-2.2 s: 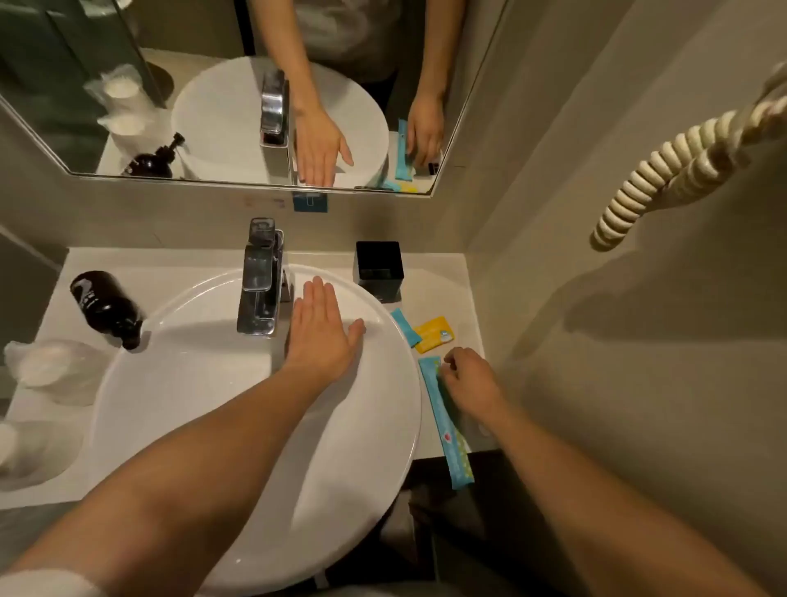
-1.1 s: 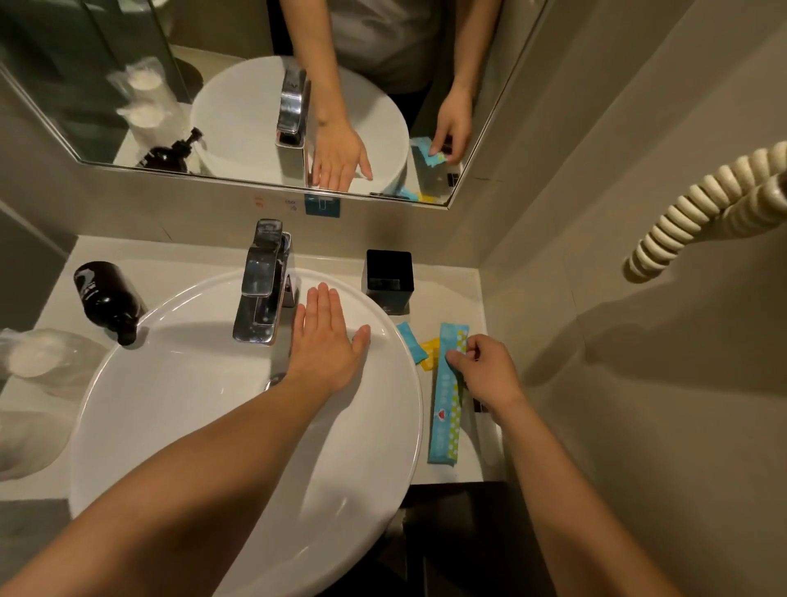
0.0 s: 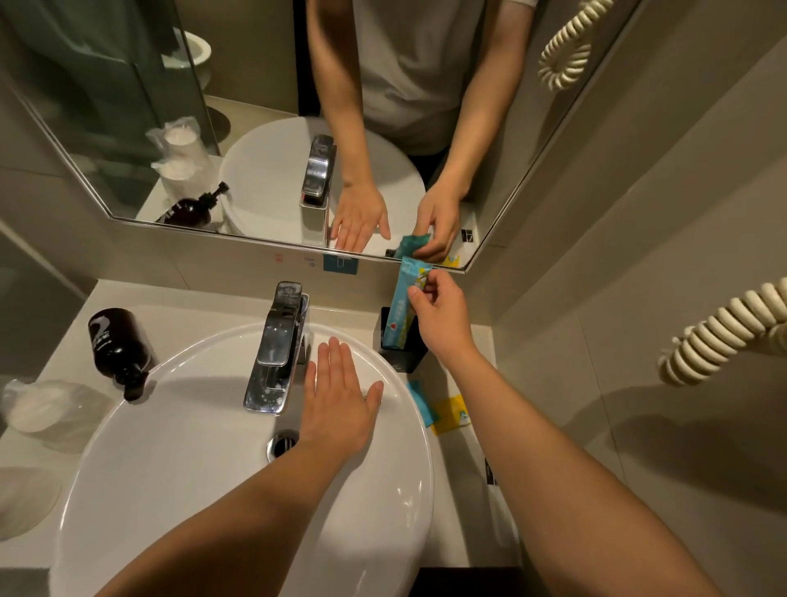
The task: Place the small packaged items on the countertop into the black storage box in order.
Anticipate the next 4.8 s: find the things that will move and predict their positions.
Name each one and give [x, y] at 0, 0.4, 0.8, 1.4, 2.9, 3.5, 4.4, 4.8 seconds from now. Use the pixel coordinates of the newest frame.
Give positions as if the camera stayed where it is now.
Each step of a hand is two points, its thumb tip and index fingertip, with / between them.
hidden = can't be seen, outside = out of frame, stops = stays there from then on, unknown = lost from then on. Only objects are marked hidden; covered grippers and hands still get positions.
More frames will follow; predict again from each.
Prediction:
long white packet with black label: [498, 499] [498, 499] [498, 499] [498, 499] [472, 321] [424, 304] [428, 310] [428, 310]
right hand: [412, 284]/[415, 282] [404, 288]/[406, 284] [420, 302]/[422, 294] [484, 438]/[495, 441] [481, 307]/[482, 322] [429, 289]/[428, 299] [438, 314]/[437, 312] [414, 387]/[426, 391]

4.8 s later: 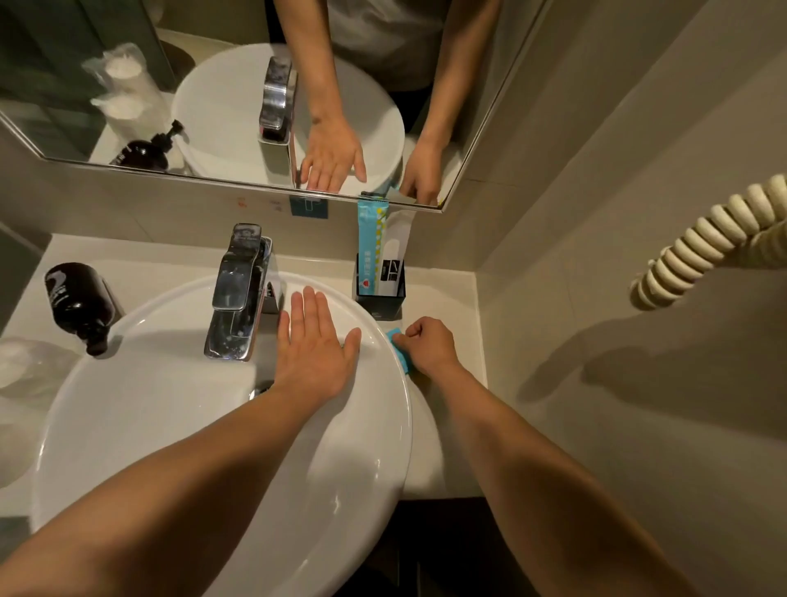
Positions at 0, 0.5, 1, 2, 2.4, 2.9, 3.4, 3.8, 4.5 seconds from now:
small blue sachet: [398, 350] [400, 342] [402, 272] [375, 289] [375, 292] [375, 292] [375, 292] [375, 292] hidden
small yellow sachet: [431, 360] [431, 360] [431, 360] [431, 360] [431, 360] [429, 360] [430, 356] [430, 333] [389, 278]
right hand: [395, 334]/[408, 338] [404, 325]/[413, 333] [421, 258]/[417, 260] [382, 280]/[380, 278] [391, 280]/[388, 275] [424, 349]/[442, 338] [432, 351]/[451, 352] [448, 328]/[446, 329] [400, 262]/[398, 263]

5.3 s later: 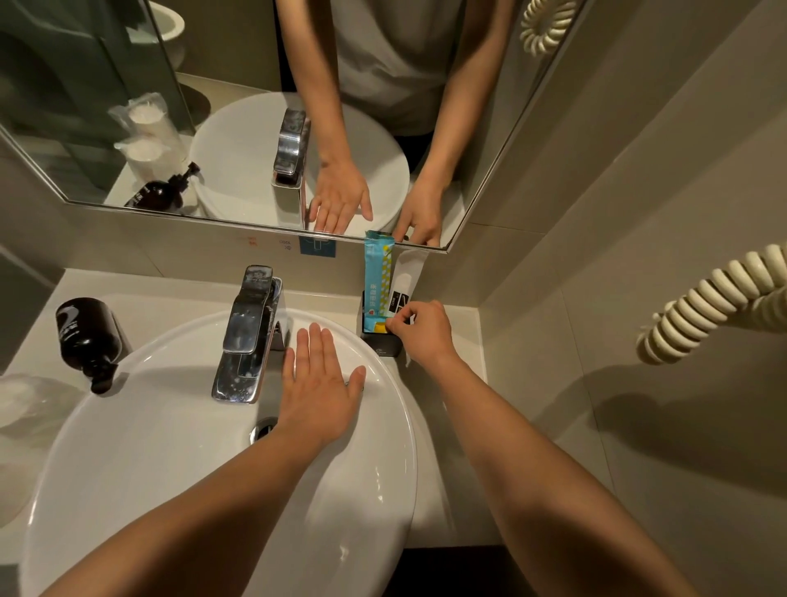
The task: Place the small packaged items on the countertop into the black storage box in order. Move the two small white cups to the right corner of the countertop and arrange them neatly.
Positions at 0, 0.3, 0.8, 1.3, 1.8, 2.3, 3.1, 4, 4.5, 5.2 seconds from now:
white cup in plastic wrap: [30, 407] [30, 407] [30, 407] [30, 407] [30, 407] [30, 407] [30, 407] [30, 407] [33, 404] outside
left hand: [357, 366]/[320, 328] [357, 365]/[320, 329] [358, 364]/[321, 328] [362, 409]/[340, 374] [315, 490]/[298, 430] [128, 573]/[120, 488] outside outside outside/[7, 380] outside
right hand: [390, 319]/[394, 324] [391, 319]/[395, 323] [404, 349]/[410, 340] [394, 407]/[407, 362] [352, 480]/[378, 417] [210, 559]/[252, 469] outside [3, 446]/[39, 379] outside/[30, 392] outside

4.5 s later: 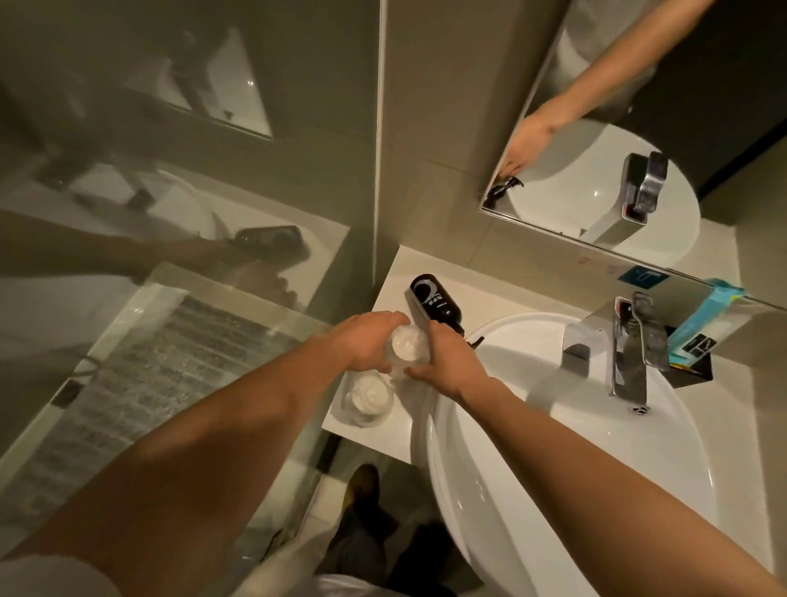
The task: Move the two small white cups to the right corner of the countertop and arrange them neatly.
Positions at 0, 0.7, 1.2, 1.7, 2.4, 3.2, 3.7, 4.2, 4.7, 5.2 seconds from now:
white cup in plastic wrap: [408, 347] [447, 310] [669, 360] outside outside outside outside [763, 382] [752, 381] [747, 381]
left hand: [390, 372]/[405, 327] [435, 337]/[444, 292] [642, 381]/[683, 337] outside outside outside outside [764, 397]/[764, 367] [755, 400]/[759, 368] [752, 399]/[753, 362]
right hand: [404, 370]/[420, 340] [443, 333]/[459, 297] [674, 391]/[703, 354] outside outside outside outside outside [781, 396]/[784, 382] [776, 395]/[774, 381]

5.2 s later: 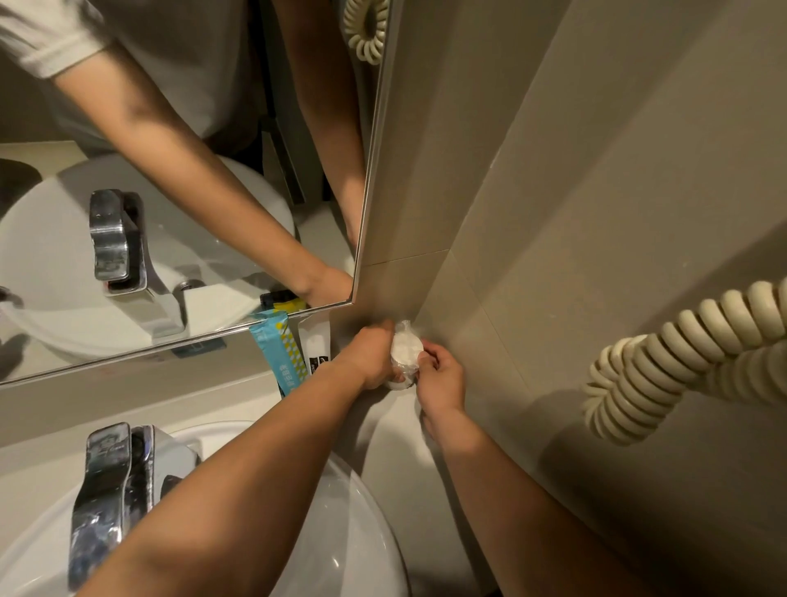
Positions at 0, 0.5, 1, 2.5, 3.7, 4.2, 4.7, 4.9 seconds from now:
left hand: [403, 381]/[392, 338] [407, 374]/[391, 332] [413, 380]/[390, 334] outside outside outside outside outside
right hand: [422, 359]/[416, 345] [428, 351]/[422, 337] [440, 361]/[439, 347] outside outside outside outside outside

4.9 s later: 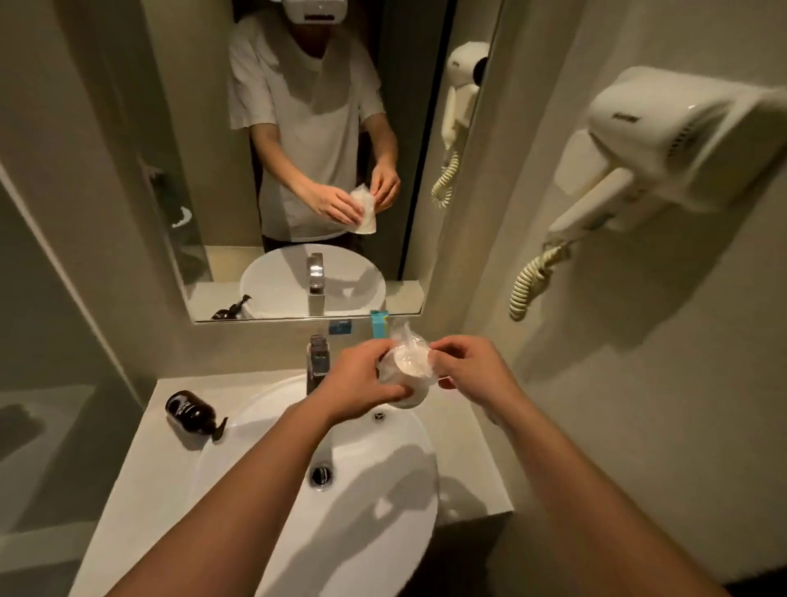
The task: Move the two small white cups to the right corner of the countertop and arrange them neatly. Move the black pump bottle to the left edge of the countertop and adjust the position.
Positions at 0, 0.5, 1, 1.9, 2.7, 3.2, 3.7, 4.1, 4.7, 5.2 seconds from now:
white cup in plastic wrap: [409, 368] [470, 386] [453, 378] [449, 382] stops
left hand: [411, 393]/[411, 353] [466, 402]/[465, 373] [447, 374]/[452, 366] [443, 378]/[444, 373] [447, 390]/[451, 377] [445, 381]/[437, 365] [422, 408]/[407, 365] [419, 453]/[400, 400] [389, 371]/[374, 328] [235, 373]/[201, 331]
right hand: [430, 358]/[423, 356] [491, 382]/[483, 377] [466, 377]/[459, 372] [465, 381]/[457, 379] [468, 381]/[462, 378] [466, 374]/[469, 368] [446, 413]/[465, 371] [454, 447]/[478, 401] [413, 367]/[430, 324] [262, 357]/[272, 302]

